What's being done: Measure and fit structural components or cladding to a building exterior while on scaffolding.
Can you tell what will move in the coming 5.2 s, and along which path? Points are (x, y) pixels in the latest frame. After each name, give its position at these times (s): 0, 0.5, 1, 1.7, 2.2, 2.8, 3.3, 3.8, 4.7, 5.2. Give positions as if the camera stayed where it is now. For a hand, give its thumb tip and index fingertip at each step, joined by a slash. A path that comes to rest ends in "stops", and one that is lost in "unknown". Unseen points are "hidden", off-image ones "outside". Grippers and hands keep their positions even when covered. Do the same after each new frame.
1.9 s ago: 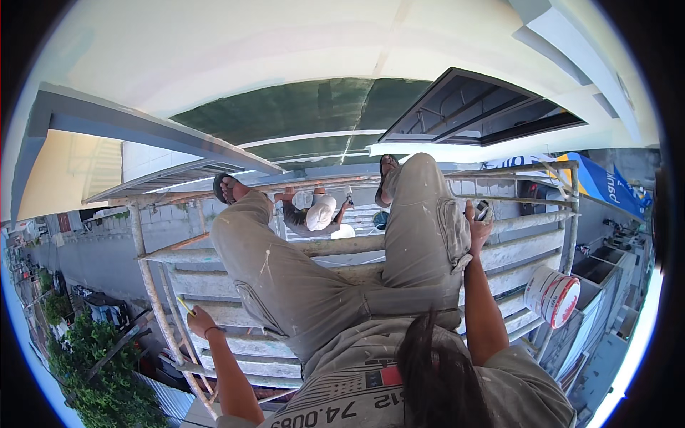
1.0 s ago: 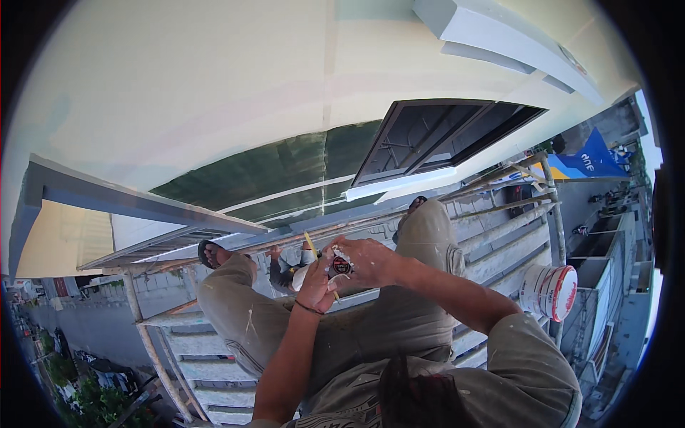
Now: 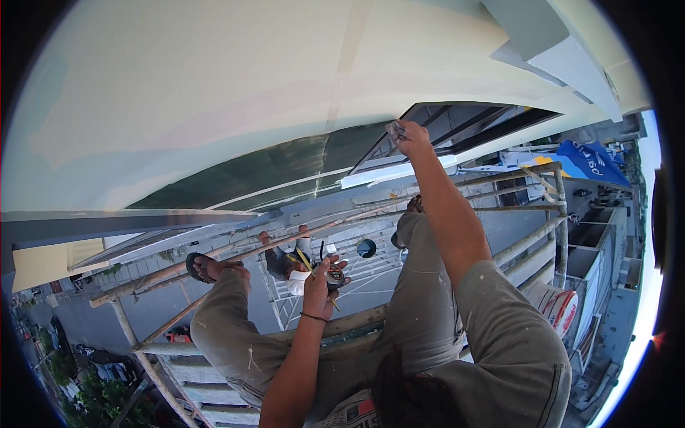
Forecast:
tape measure: (335, 277) (337, 277) (335, 275) (335, 274) (343, 270) (324, 279) (288, 295) (292, 295) (298, 292) (297, 291)
yellow pencil: (309, 265) (312, 266) (310, 265) (310, 264) (316, 259) (300, 267) (270, 292) (274, 293) stops
masking tape strip: hidden hidden hidden hidden hidden hidden (383, 116) (384, 118) (395, 125) (397, 124)
left hand: (325, 260)/(337, 258) (328, 260)/(339, 259) (326, 257)/(337, 256) (327, 257)/(337, 256) (334, 252)/(344, 252) (316, 264)/(328, 265) (272, 286)/(289, 274) (276, 283)/(293, 272) stops

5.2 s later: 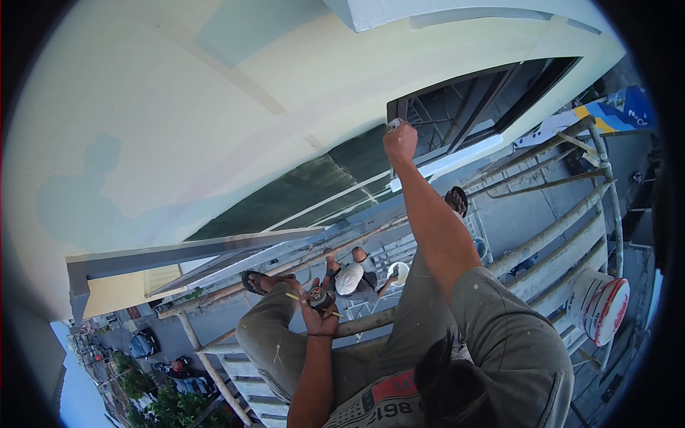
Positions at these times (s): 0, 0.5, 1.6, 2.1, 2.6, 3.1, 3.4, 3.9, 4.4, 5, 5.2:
masking tape strip: (390, 126) (384, 135) (381, 132) (383, 132) (385, 130) (386, 126) (387, 129) (385, 134) (379, 135) stops
right hand: (390, 127)/(394, 127) (380, 139)/(386, 141) (379, 136)/(391, 128) (384, 134)/(390, 132) (385, 134)/(388, 126) (378, 136)/(391, 124) (382, 136)/(391, 126) (381, 134)/(389, 133) (376, 136)/(378, 134) (371, 137)/(373, 138) (372, 140)/(375, 140)

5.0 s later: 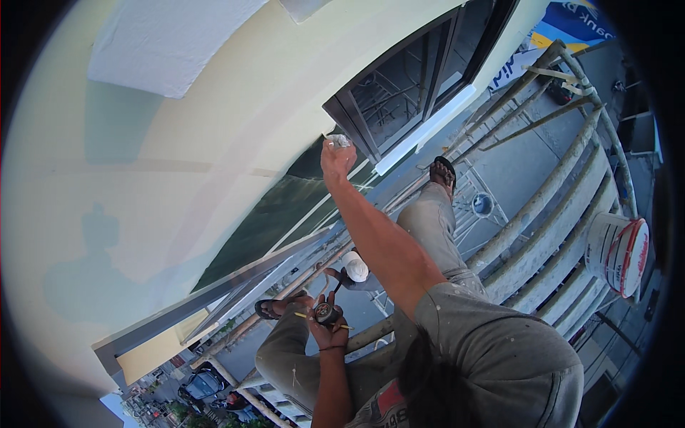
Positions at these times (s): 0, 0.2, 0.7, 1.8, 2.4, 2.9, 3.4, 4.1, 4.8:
tape measure: (325, 314) (326, 313) (327, 313) (333, 306) (338, 299) (335, 301) (283, 328) (261, 305) (261, 325)
yellow pencil: (306, 317) (308, 316) (308, 315) (315, 312) (321, 307) (315, 307) (262, 331) (252, 309) (253, 334)
masking tape strip: (333, 139) (332, 141) (323, 145) (317, 159) (309, 185) (297, 220) (278, 263) (274, 323) (275, 349)
left hand: (308, 309)/(323, 297) (308, 307)/(324, 295) (309, 307)/(324, 295) (315, 302)/(328, 291) (321, 295)/(331, 284) (316, 297)/(328, 287) (266, 323)/(278, 315) (244, 303)/(253, 293) (246, 323)/(250, 316)
right hand: (328, 140)/(331, 140) (329, 143)/(332, 142) (323, 153)/(326, 151) (323, 172)/(330, 170) (322, 198)/(327, 194) (311, 235)/(316, 231) (306, 288)/(310, 283) (343, 359)/(342, 351) (356, 378)/(354, 370)

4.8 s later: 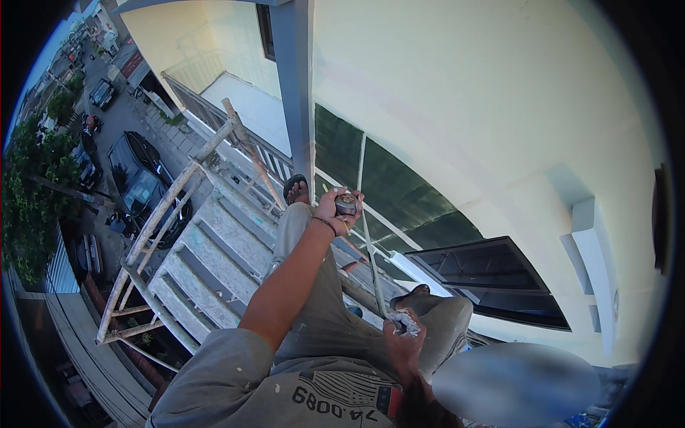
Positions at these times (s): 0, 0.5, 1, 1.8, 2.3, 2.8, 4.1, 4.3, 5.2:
tape measure: (346, 204) (316, 203) (276, 216) (249, 236) (351, 228) (372, 241) (369, 241) (369, 241) (361, 238)
yellow pencil: (327, 195) (301, 200) (265, 216) (239, 239) (328, 208) (365, 226) (362, 230) (363, 229) (355, 231)
masking tape strip: (367, 235) (346, 238) (315, 235) (293, 239) (380, 233) (346, 168) (358, 171) (357, 171) (347, 175)
left hand: (344, 187)/(356, 193) (311, 186)/(323, 188) (270, 199)/(284, 199) (241, 218)/(257, 214) (345, 210)/(357, 215) (380, 235)/(385, 247) (377, 234)/(382, 242) (376, 233)/(380, 241) (369, 231)/(376, 237)
right hand: (389, 322)/(393, 316) (381, 333)/(385, 326) (376, 332)/(377, 325) (360, 337)/(360, 329) (419, 243)/(433, 235) (323, 117)/(329, 108) (321, 112)/(326, 110) (321, 113)/(327, 113) (318, 108)/(326, 109)

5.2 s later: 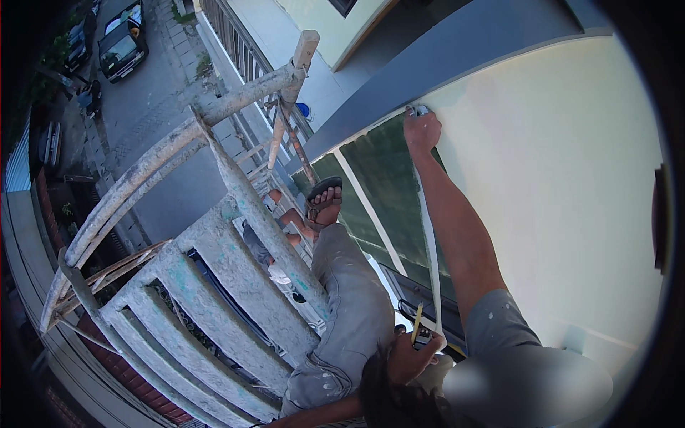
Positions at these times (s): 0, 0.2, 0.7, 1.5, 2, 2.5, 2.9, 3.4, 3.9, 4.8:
tape measure: (423, 337) (423, 338) (419, 336) (419, 334) (420, 335) (420, 335) (417, 336) (438, 360) (428, 352) (407, 427)
yellow pencil: (417, 323) (418, 323) (412, 324) (411, 323) (413, 323) (412, 323) (409, 323) (442, 345) (424, 332) (413, 403)
masking tape strip: (431, 246) (431, 249) (426, 261) (426, 258) (428, 262) (428, 266) (425, 266) (426, 265) (384, 146) (432, 404)
left hand: (440, 340)/(439, 341) (440, 341)/(439, 341) (437, 334)/(438, 337) (436, 338)/(436, 338) (437, 336)/(437, 338) (436, 335)/(438, 336) (433, 334)/(436, 336) (447, 364)/(444, 368) (442, 354)/(443, 356) (428, 416)/(425, 412)
right hand: (413, 111)/(421, 116) (419, 108)/(422, 117) (422, 106)/(423, 116) (418, 104)/(414, 110) (420, 105)/(416, 107) (419, 106)/(413, 111) (407, 110)/(402, 119) (385, 150)/(395, 137) (379, 140)/(394, 127) (435, 400)/(439, 394)

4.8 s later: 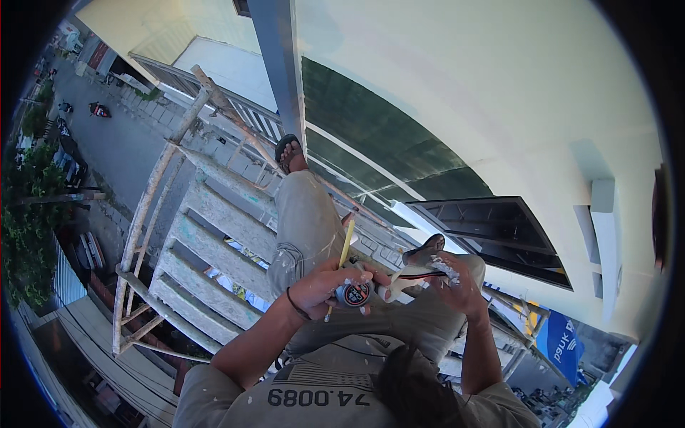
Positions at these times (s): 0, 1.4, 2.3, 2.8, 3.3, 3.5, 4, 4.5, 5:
tape measure: (354, 292) (377, 314) (327, 261) (315, 232) stops
yellow pencil: (344, 257) (386, 278) (326, 239) (313, 232) stops
masking tape strip: (407, 275) (431, 331) (511, 321) (512, 352) (494, 337) (486, 320) (472, 320) (467, 316) (507, 335)
left hand: (367, 270)/(383, 277) (390, 297)/(395, 299) (325, 236)/(347, 247) (309, 212)/(335, 216) stops
right hand: (432, 282)/(430, 271) (447, 343)/(460, 327) (519, 349)/(521, 343) (534, 360)/(532, 357) (510, 335)/(510, 333) (506, 325)/(507, 317) (498, 321)/(493, 320) (463, 310)/(472, 314) (511, 327)/(509, 326)

